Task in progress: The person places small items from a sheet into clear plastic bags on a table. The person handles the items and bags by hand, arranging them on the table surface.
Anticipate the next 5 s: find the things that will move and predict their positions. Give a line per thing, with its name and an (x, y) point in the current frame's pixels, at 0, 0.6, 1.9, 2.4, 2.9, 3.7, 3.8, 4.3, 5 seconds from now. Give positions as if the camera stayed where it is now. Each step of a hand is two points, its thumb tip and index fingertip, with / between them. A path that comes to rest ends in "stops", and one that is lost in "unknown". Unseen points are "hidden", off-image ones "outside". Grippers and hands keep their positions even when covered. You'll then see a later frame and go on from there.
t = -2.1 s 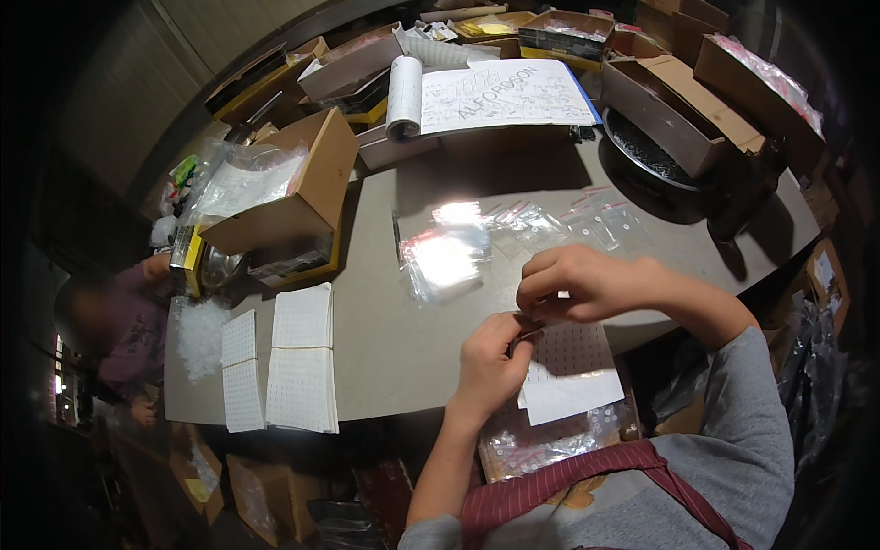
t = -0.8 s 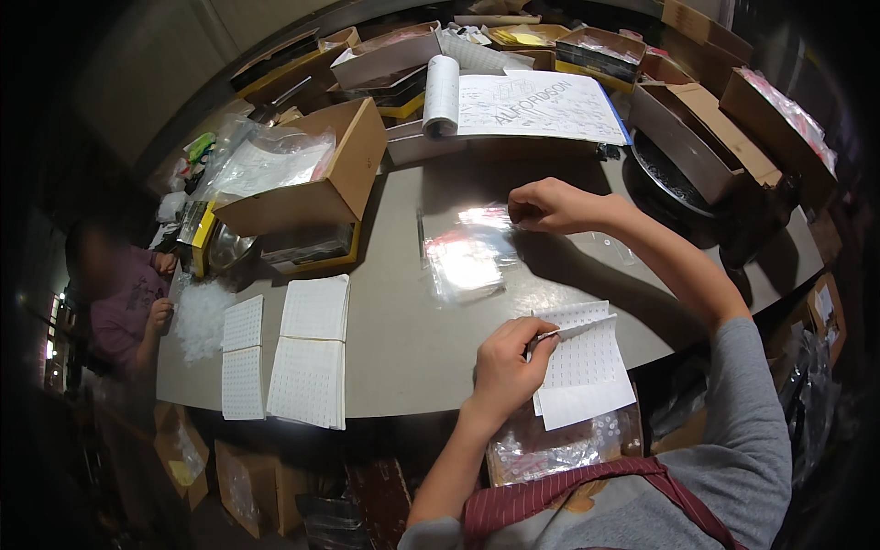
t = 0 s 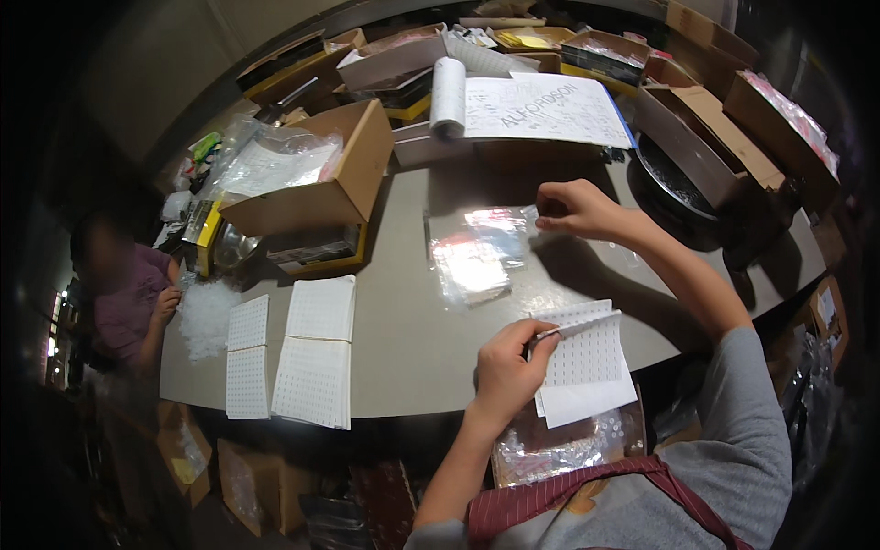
white sticker sheets: (582, 360) (571, 375) (574, 358) (576, 363) (573, 356) (502, 348) (510, 350) (571, 371) (566, 383)
small clear zip bag: hidden (655, 250) (655, 250) (630, 297) (628, 305) (595, 361) (597, 362) hidden hidden
left hand: (551, 337)/(547, 330) (542, 333)/(536, 329) (533, 332)/(530, 328) (538, 335)/(535, 332) (530, 331)/(528, 329) (449, 330)/(453, 332) (456, 330)/(458, 333) (518, 346)/(516, 338) (519, 345)/(522, 332)
right hand: (541, 229)/(546, 216) (587, 335)/(574, 321) (642, 230)/(641, 218) (641, 293)/(651, 274) (630, 241)/(628, 224) (620, 379)/(595, 343) (604, 341)/(588, 303) (653, 397)/(651, 396) (544, 353)/(542, 337)

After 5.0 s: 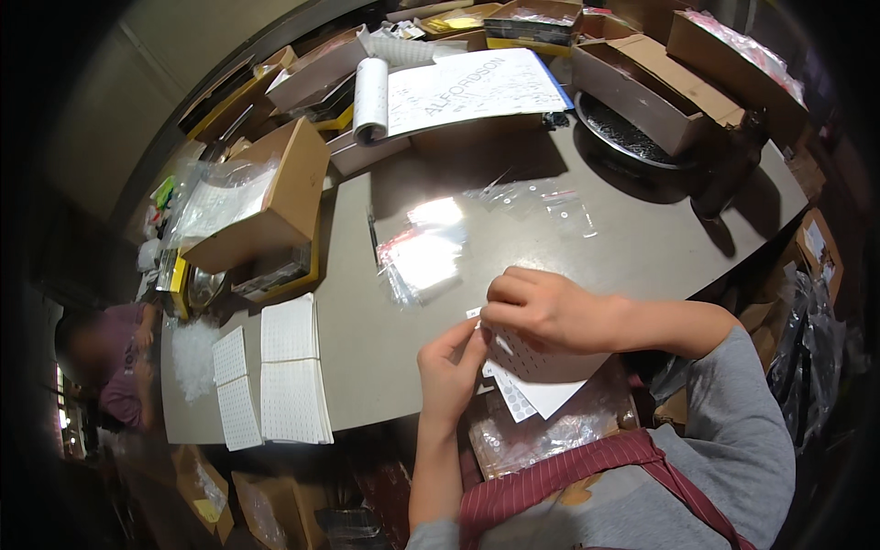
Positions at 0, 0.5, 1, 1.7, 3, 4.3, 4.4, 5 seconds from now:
white sticker sheets: (536, 366) (537, 349) (533, 344) (528, 337) (547, 363) (508, 347) (505, 343) (413, 386)
left hand: (481, 333)/(485, 319) (476, 332)/(485, 320) (473, 330)/(485, 316) (476, 326)/(487, 312) (486, 329)/(495, 320) (434, 332)/(452, 323) (424, 333)/(443, 324) (378, 365)/(386, 336)
right hand: (507, 338)/(500, 322) (582, 213)/(584, 211) (550, 183)/(542, 175) (504, 184)/(485, 174) (523, 323)/(499, 313) (539, 162)/(547, 167) (540, 162)/(549, 169) (591, 419)/(562, 413)

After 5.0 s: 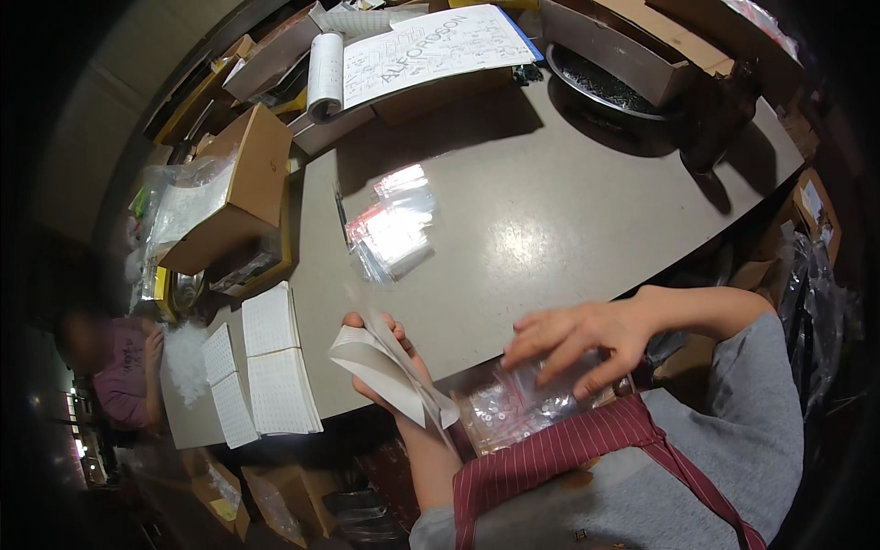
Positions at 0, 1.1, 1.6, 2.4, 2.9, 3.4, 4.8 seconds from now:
white sticker sheets: (392, 368) (448, 341) (461, 319) (472, 318) (477, 321) (475, 318) (485, 318)
small clear zip bag: hidden hidden hidden (488, 165) (488, 165) (488, 165) (477, 125)
left hand: (354, 350)/(360, 319) (367, 326)/(386, 316) (380, 318)/(397, 305) (393, 312)/(410, 302) (400, 313)/(415, 301) (399, 312)/(415, 300) (414, 308)/(427, 296)
right hand: (580, 393)/(550, 387) (396, 234)/(375, 195) (508, 189)/(477, 140) (533, 141)/(535, 123) (533, 148)/(533, 138) (548, 149)/(532, 138) (486, 125)/(502, 114)

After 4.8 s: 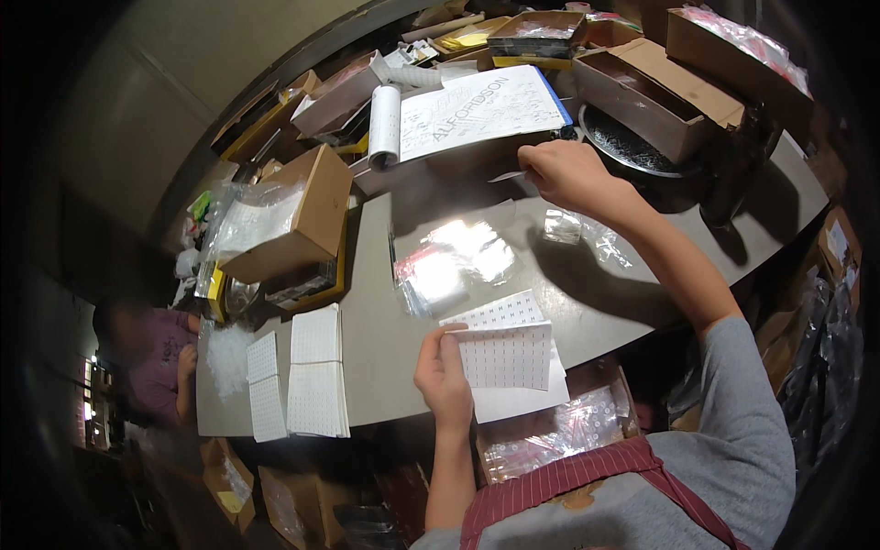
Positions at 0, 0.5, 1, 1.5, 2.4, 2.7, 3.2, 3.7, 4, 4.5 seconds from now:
white sticker sheets: (509, 355) (511, 354) (529, 372) (543, 373) (546, 379) (548, 376) (534, 381) (531, 382) (543, 388) (547, 390)
small clear zip bag: (514, 183) (525, 194) (540, 211) stops
left hand: (448, 339)/(460, 330) (453, 332)/(466, 325) (489, 344)/(485, 343) (492, 338)/(494, 353) (454, 333)/(494, 342) (513, 353)/(512, 346) (477, 355)/(497, 336) (509, 366)/(499, 346) (518, 365)/(516, 360) (512, 364)/(510, 356)
right hand: (523, 182)/(537, 172) (535, 219)/(537, 205) (535, 333)/(517, 307) (563, 339)/(549, 305) (579, 322)/(556, 309) (561, 332)/(549, 325) (598, 348)/(556, 352) (600, 366)/(549, 346) (558, 353)/(551, 338) (553, 357)/(559, 345)

